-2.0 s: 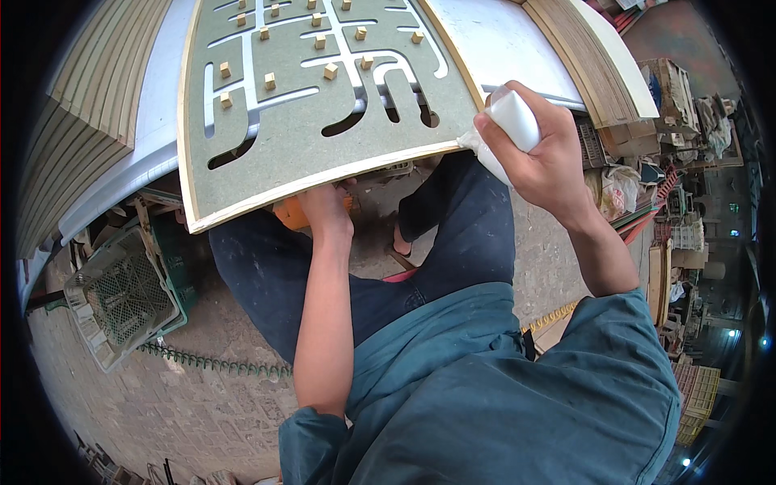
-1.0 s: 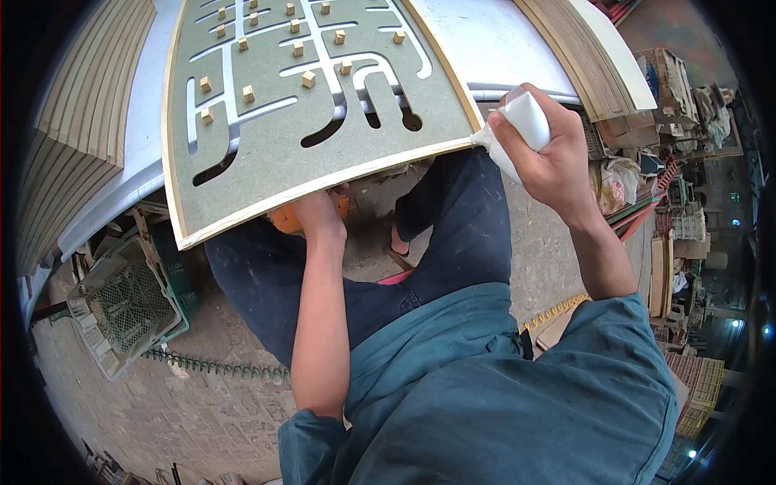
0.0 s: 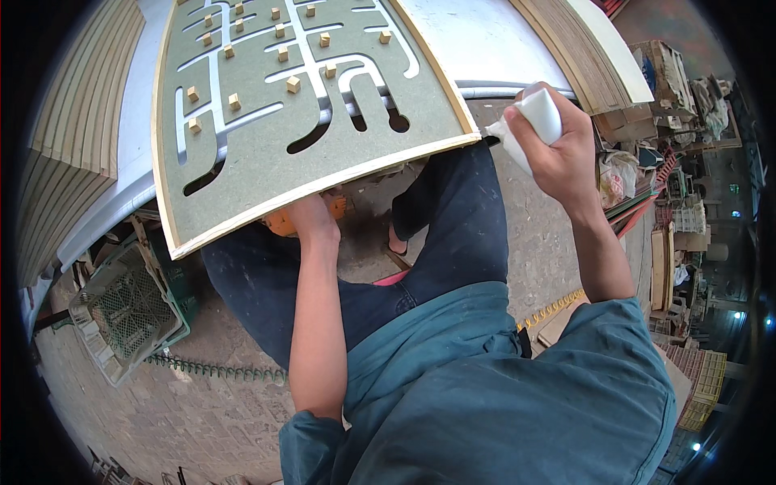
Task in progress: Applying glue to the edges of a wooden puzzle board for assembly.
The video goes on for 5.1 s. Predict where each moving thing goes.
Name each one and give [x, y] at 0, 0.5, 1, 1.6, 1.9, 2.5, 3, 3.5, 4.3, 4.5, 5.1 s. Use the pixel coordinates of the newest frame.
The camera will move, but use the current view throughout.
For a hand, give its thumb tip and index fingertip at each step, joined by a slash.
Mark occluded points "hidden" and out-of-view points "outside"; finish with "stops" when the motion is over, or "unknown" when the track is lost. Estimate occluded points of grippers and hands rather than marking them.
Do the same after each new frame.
plastic bag of white glue: [530, 124] [540, 125] [527, 133] [535, 143] [527, 142] [529, 127] [554, 37] [155, 197] stops
left hand: [301, 170]/[309, 163] [300, 168]/[310, 163] [300, 170]/[307, 162] [297, 171]/[305, 163] [299, 170]/[307, 162] [298, 169]/[305, 160] [321, 162]/[320, 154] [286, 159]/[292, 147] [282, 156]/[290, 141] [283, 155]/[291, 141] [288, 154]/[296, 138]
right hand: [510, 114]/[515, 115] [521, 110]/[523, 113] [507, 119]/[510, 122] [515, 126]/[520, 130] [509, 124]/[514, 129] [512, 114]/[516, 118] outside [153, 232]/[159, 205] [153, 222]/[164, 200] [156, 223]/[167, 203] [154, 215]/[164, 200]

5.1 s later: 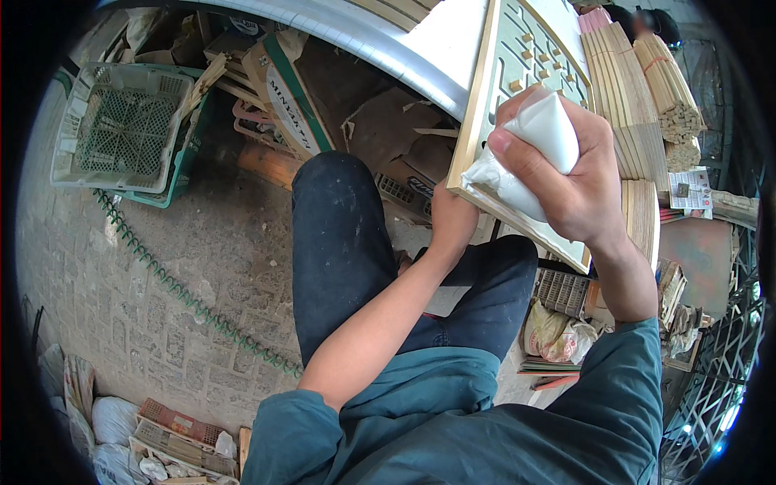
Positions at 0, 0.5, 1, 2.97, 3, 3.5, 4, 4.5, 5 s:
wooden maze puzzle board: [536, 70] [536, 70] [536, 70] [533, 107] [538, 102] [560, 118] [581, 215] [562, 215] [593, 221]
plastic bag of white glue: [531, 148] [531, 138] [531, 128] [598, 134] [615, 142] [585, 332] [576, 326] [587, 322] [620, 278]
left hand: [476, 176]/[482, 168] [474, 177]/[481, 171] [474, 180]/[481, 173] [437, 151]/[458, 152] [429, 144]/[453, 145] [416, 123]/[448, 132] [457, 274]/[512, 301] [502, 241]/[521, 269] [536, 282]/[561, 282]
right hand: [503, 143]/[499, 138] [504, 134]/[501, 131] [504, 128]/[506, 121] [592, 93]/[575, 91] [614, 112]/[593, 105] [604, 317]/[595, 298] [592, 314]/[584, 301] [604, 311]/[597, 297] [634, 267]/[625, 257]

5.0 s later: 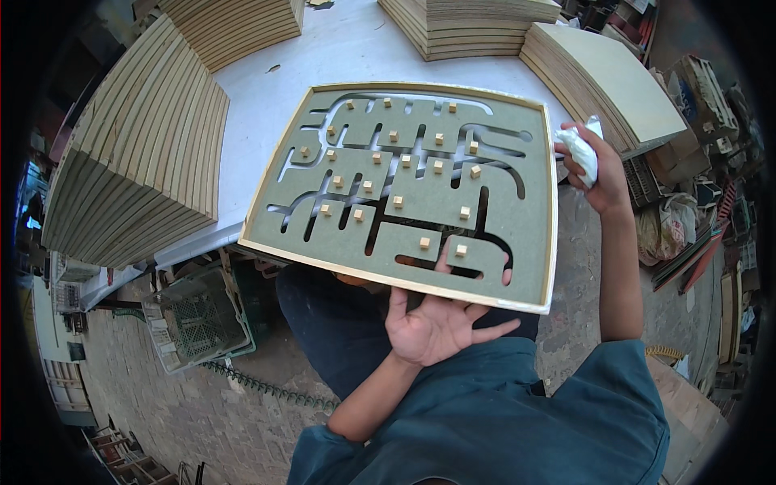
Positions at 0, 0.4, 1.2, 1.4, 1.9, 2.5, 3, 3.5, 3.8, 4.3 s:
wooden maze puzzle board: [406, 176] [413, 163] [425, 144] [425, 150] [368, 142] stops
plastic bag of white glue: [580, 154] [555, 104] [630, 198] [610, 227] [412, 202] [305, 216] [309, 218] [318, 212] [319, 214] [328, 213]
right hand: [581, 126]/[565, 128] [549, 80]/[541, 92] [620, 178]/[619, 172] [594, 215]/[599, 207] [392, 219]/[393, 204] [290, 225]/[298, 212] [293, 223]/[300, 211] [305, 220]/[308, 205] [305, 222]/[308, 209] [314, 220]/[317, 207]

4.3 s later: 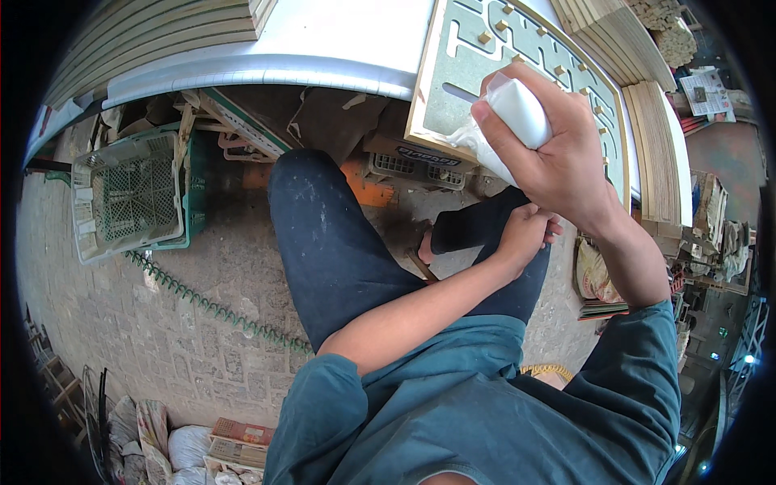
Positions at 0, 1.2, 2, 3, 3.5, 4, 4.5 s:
plastic bag of white glue: [507, 121] [531, 138] [546, 149] [565, 165] [574, 172] [582, 180] [591, 187]
right hand: [479, 117]/[484, 102] [509, 131]/[512, 113] [525, 141]/[529, 118] [549, 157]/[554, 139] [558, 162]/[564, 150] [570, 170]/[574, 159] [580, 177]/[584, 172]

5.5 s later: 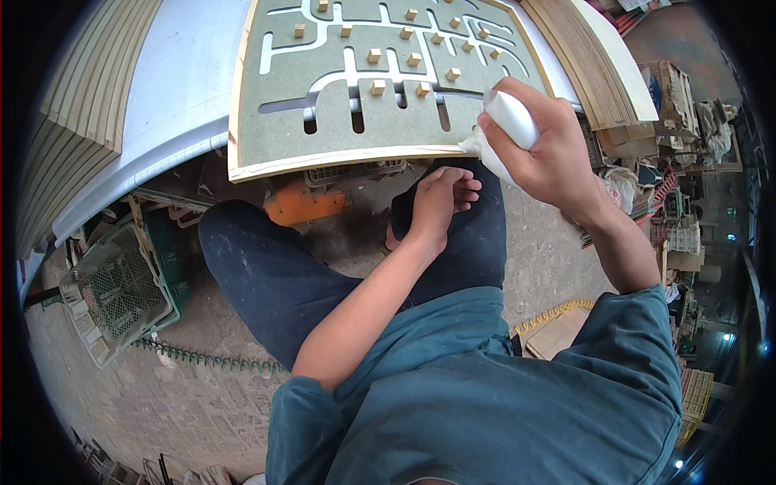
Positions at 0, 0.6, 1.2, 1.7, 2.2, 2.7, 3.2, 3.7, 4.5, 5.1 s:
plastic bag of white glue: [504, 130] [523, 132] [539, 133] [550, 135] [558, 138] [566, 140] [573, 143] [578, 136] [573, 142] [581, 147]
right hand: [485, 125]/[492, 115] [506, 127]/[512, 118] [522, 128]/[524, 116] [532, 131]/[537, 122] [543, 132]/[547, 126] [552, 133]/[555, 125] [561, 133]/[566, 128] [564, 126]/[567, 127] [558, 136]/[561, 131] [567, 139]/[570, 130]

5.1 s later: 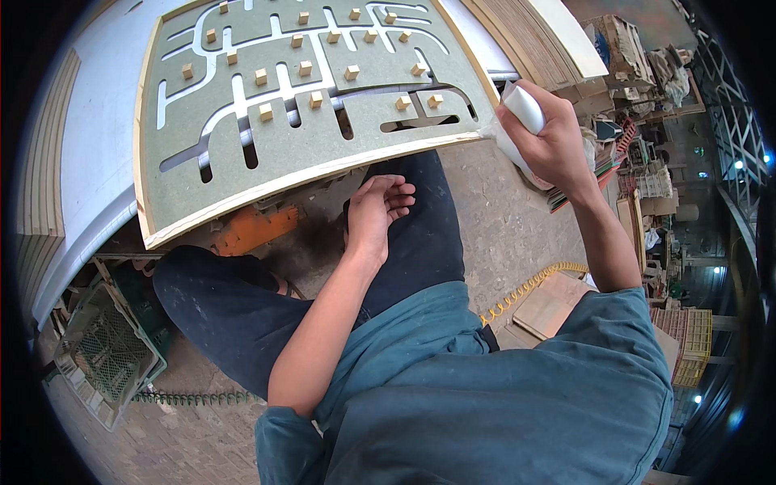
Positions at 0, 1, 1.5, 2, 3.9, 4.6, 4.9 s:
plastic bag of white glue: [518, 119] [517, 119] [536, 115] [539, 119] [182, 152] [187, 170] [175, 186]
right hand: [500, 113]/[503, 102] [499, 113]/[503, 111] [517, 106]/[520, 108] [520, 109]/[522, 111] [166, 172]/[173, 157] [169, 190]/[177, 165] [162, 199]/[159, 180]

